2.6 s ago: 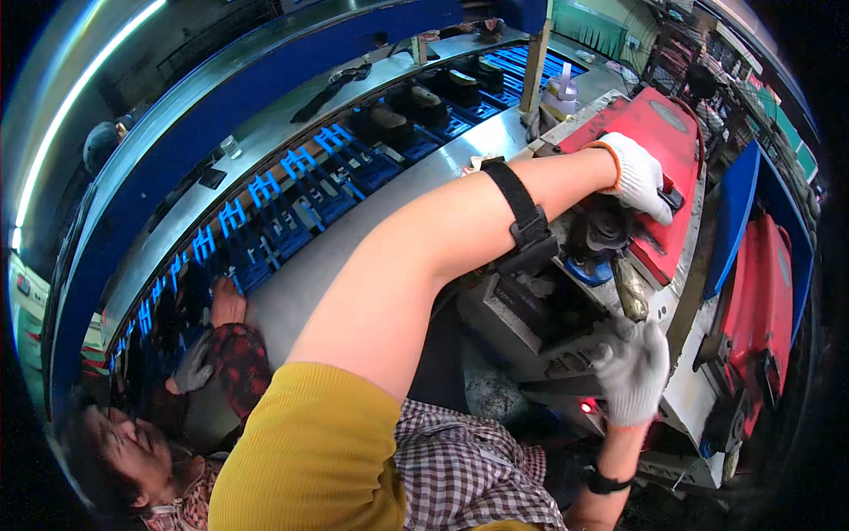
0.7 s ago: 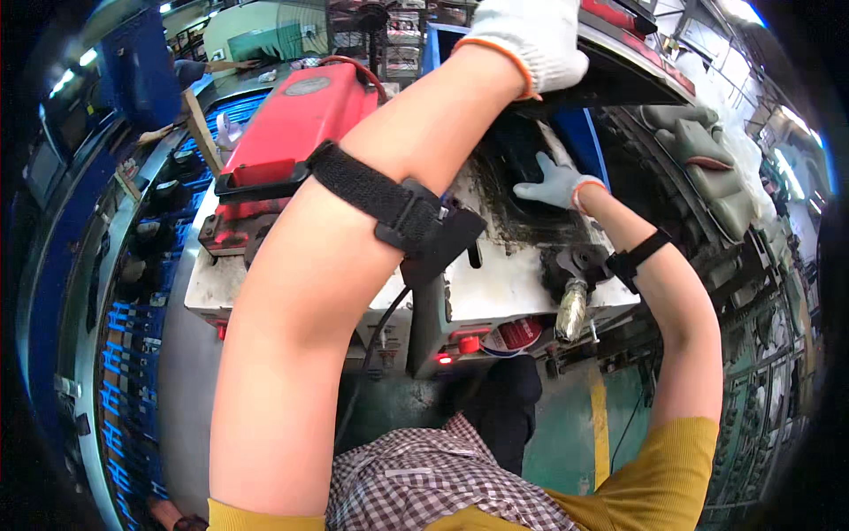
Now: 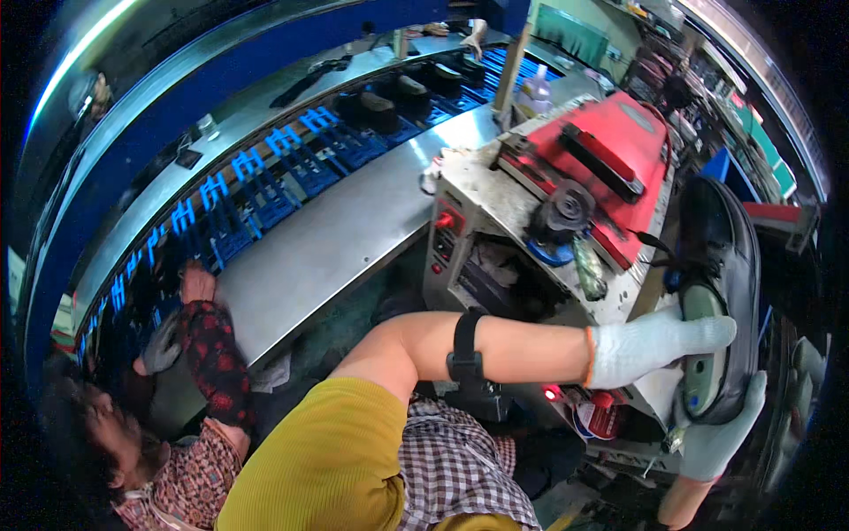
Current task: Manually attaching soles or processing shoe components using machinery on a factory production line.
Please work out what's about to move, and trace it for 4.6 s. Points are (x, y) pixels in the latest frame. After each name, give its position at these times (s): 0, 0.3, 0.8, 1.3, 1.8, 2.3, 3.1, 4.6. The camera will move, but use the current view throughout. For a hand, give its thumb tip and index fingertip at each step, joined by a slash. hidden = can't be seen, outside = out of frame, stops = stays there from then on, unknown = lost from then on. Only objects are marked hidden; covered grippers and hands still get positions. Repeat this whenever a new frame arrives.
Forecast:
black leather shoe on a last: (714, 292) (554, 197) (315, 126) (324, 118) (329, 114) (329, 114) hidden hidden
black leather shoe on a last: hidden hidden (230, 167) (230, 167) (237, 165) (259, 173) (391, 141) (726, 322)
red press lid with black handle: (783, 226) (783, 226) (783, 226) (783, 226) (783, 226) (783, 226) (783, 226) (801, 283)
left hand: (722, 327)/(710, 350) (505, 220)/(512, 245) (333, 122)/(336, 129) (333, 115)/(331, 125) (225, 152)/(233, 163) (255, 152)/(261, 157) (343, 149)/(393, 133) (808, 196)/(801, 184)
right hand: (741, 389)/(752, 360) (617, 335)/(623, 273) (572, 263)/(570, 236) (591, 271)/(588, 251) (598, 266)/(600, 246) (593, 249)/(598, 236) (573, 296)/(596, 247) (720, 340)/(736, 322)

